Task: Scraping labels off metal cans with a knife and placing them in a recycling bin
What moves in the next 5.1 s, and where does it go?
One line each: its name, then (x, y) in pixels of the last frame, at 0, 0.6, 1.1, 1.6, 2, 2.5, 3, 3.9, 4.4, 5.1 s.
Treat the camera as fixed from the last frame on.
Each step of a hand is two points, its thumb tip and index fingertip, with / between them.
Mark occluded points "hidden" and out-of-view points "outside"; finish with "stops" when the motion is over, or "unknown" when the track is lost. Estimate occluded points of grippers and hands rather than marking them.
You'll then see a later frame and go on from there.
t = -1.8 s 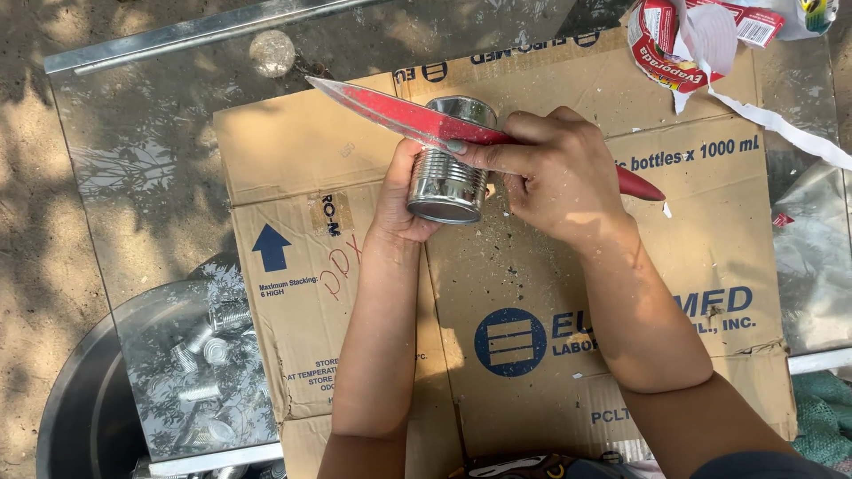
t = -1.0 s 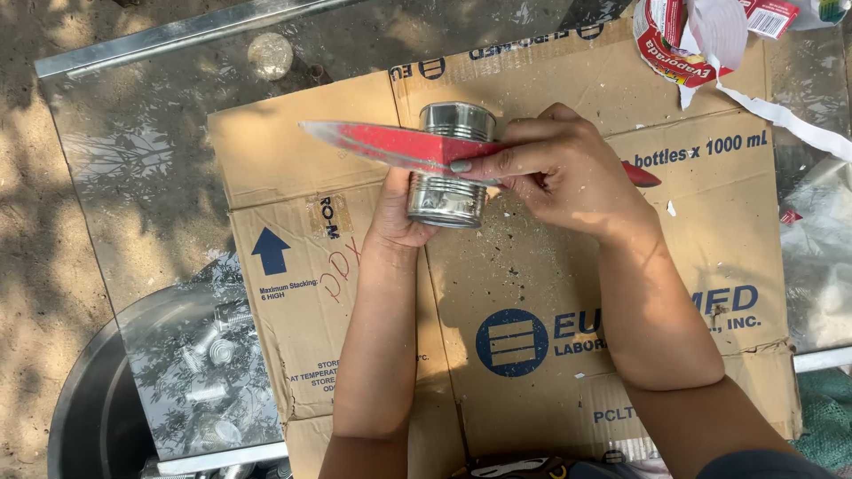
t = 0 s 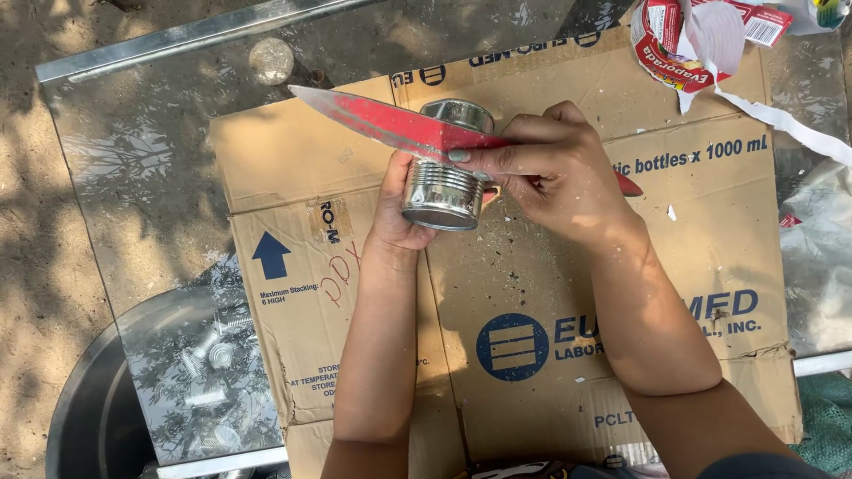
bare ribbed silver tin can: (449, 166) (450, 172) (449, 164) (453, 171) (442, 166) (436, 141) (455, 157) (462, 166) (452, 155) (452, 154)
red kitchen knife: (466, 138) (479, 123) (462, 148) (475, 131) (541, 96) (556, 130) (556, 130) (556, 130) (556, 130) (548, 132)
left hand: (417, 149)/(460, 135) (416, 144)/(458, 130) (415, 147)/(454, 134) (418, 148)/(449, 141) (417, 173)/(453, 124) (422, 170)/(413, 122) (447, 173)/(435, 117) (439, 160)/(446, 117) (414, 157)/(434, 136) (420, 159)/(426, 109)
right hand: (490, 169)/(460, 161) (503, 159)/(466, 140) (496, 174)/(460, 171) (506, 170)/(466, 156) (555, 115)/(563, 58) (431, 186)/(459, 102) (493, 119)/(471, 98) (499, 128)/(479, 71) (503, 122)/(494, 90) (562, 126)/(575, 59)

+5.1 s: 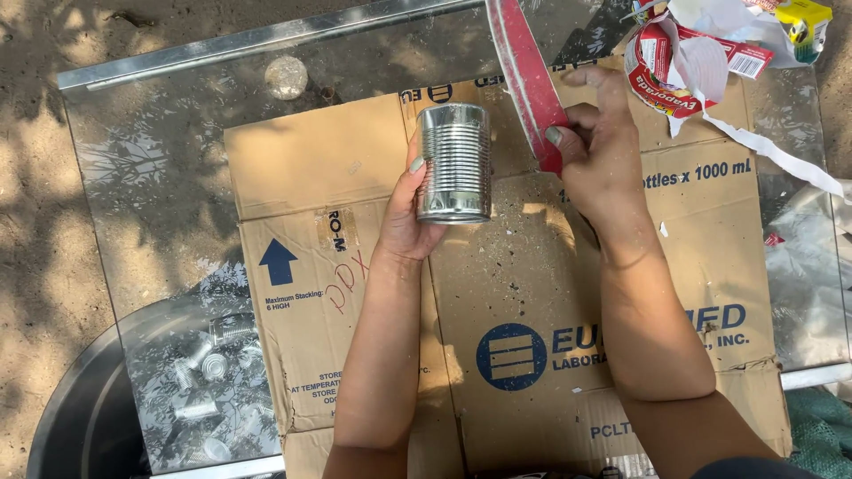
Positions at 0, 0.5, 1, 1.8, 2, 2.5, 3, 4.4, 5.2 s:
red kitchen knife: (547, 144) (462, 150) (467, 156) (467, 150) (467, 159) (467, 160) (477, 166) (473, 181) (480, 165)
left hand: (424, 168)/(430, 121) (416, 166)/(440, 154) (418, 169)/(439, 154) (409, 157)/(438, 153) (407, 162)/(436, 156) (413, 159)/(436, 158) (424, 158)/(448, 157) (421, 162)/(421, 124) (429, 168)/(445, 148)
right hand: (559, 140)/(572, 78) (452, 228)/(445, 172) (454, 219)/(445, 175) (444, 211)/(442, 170) (445, 212)/(442, 176) (447, 216)/(442, 180) (454, 221)/(450, 188) (452, 220)/(443, 203) (459, 225)/(451, 183)

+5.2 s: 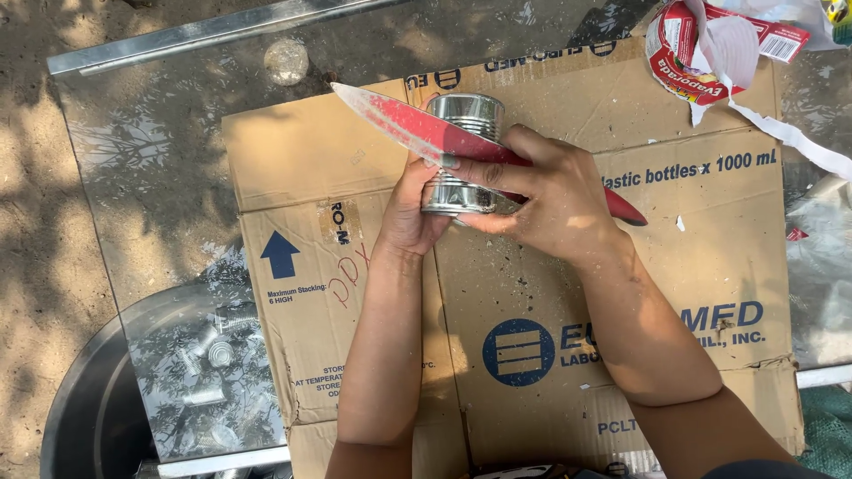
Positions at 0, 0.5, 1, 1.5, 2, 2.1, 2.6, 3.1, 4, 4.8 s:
bare ribbed silver tin can: (462, 154) (465, 154) (449, 156) (442, 147) (421, 151) (430, 157) (448, 146) (460, 160) (462, 160) (451, 152)
red kitchen knife: (485, 152) (491, 158) (482, 115) (582, 141) (582, 141) (582, 141) (560, 132) (484, 138) (492, 161) (563, 133)
left hand: (431, 154)/(448, 131) (444, 160)/(428, 98) (406, 144)/(440, 120) (429, 166)/(402, 96) (387, 151)/(405, 114) (391, 166)/(415, 95) (409, 140)/(450, 120) (426, 151)/(447, 123) (433, 153)/(474, 138) (415, 144)/(404, 111)
right hand: (462, 215)/(454, 171) (466, 211)/(453, 178) (478, 188)/(474, 140) (444, 179)/(489, 79) (467, 159)/(456, 124) (496, 127)/(485, 115) (556, 118)/(559, 90) (473, 250)/(464, 153) (468, 212)/(451, 172) (536, 97)/(527, 72)

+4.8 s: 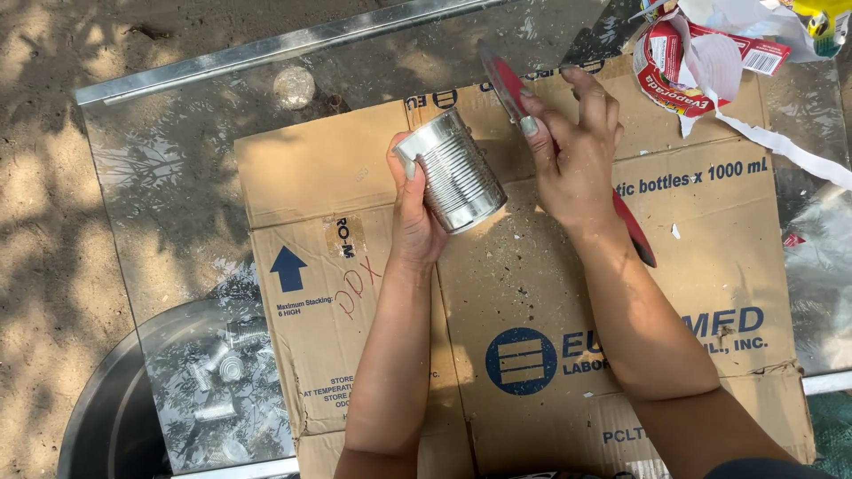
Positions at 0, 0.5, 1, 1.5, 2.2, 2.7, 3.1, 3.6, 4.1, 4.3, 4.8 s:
bare ribbed silver tin can: (450, 170) (448, 161) (449, 171) (447, 168) (442, 168) (455, 181) (465, 150) (380, 324) outside outside hidden
left hand: (416, 164)/(405, 134) (413, 156)/(405, 131) (396, 150)/(412, 120) (390, 148)/(417, 119) (387, 158)/(402, 126) (404, 150)/(434, 127) (424, 151)/(407, 104) (352, 345)/(339, 298) outside outside outside
right hand: (528, 118)/(519, 95) (454, 186)/(448, 118) (498, 132)/(480, 106) (486, 145)/(474, 109) (463, 254)/(451, 113) (495, 140)/(484, 103) (508, 143)/(494, 109) (405, 349)/(408, 288) outside outside outside

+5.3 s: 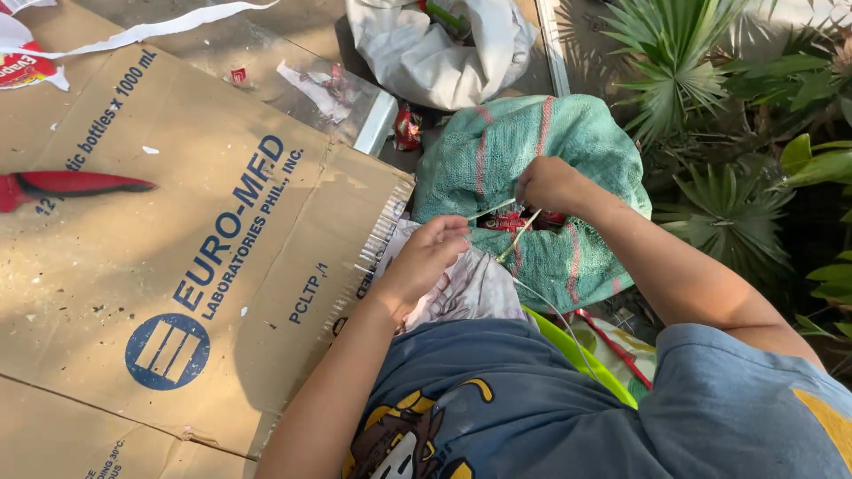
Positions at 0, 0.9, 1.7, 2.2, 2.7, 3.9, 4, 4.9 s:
tin can with red label: hidden (543, 219) (493, 254) (170, 337) (100, 379) (107, 371) (108, 369) (80, 346)
left hand: (466, 243)/(465, 221) (489, 220)/(484, 214) (468, 215)/(504, 222) (148, 382)/(166, 322) (95, 387)/(26, 392) (83, 385)/(60, 372) (85, 382)/(70, 366) (61, 347)/(18, 345)
right hand: (534, 201)/(515, 203) (511, 228)/(522, 214) (495, 276)/(483, 214) (295, 417)/(201, 366) (124, 389)/(70, 341) (135, 355)/(84, 342) (132, 351)/(82, 339) (118, 328)/(83, 320)

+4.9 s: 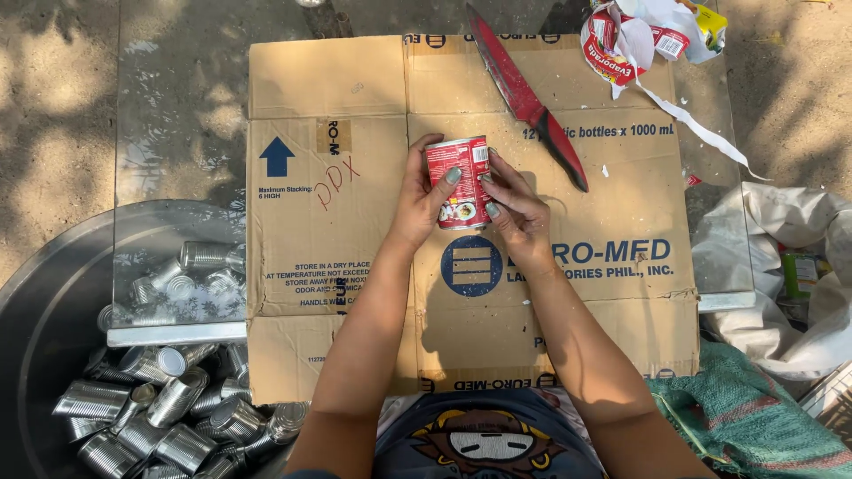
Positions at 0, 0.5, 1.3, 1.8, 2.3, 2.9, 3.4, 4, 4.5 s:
right hand: (487, 205)/(484, 178) (477, 214)/(478, 182) (482, 211)/(476, 195) (487, 211)/(475, 197) (491, 209)/(479, 197) (486, 210)/(479, 201) (497, 199)/(485, 192) (489, 213)/(482, 206) (492, 202)/(485, 196)

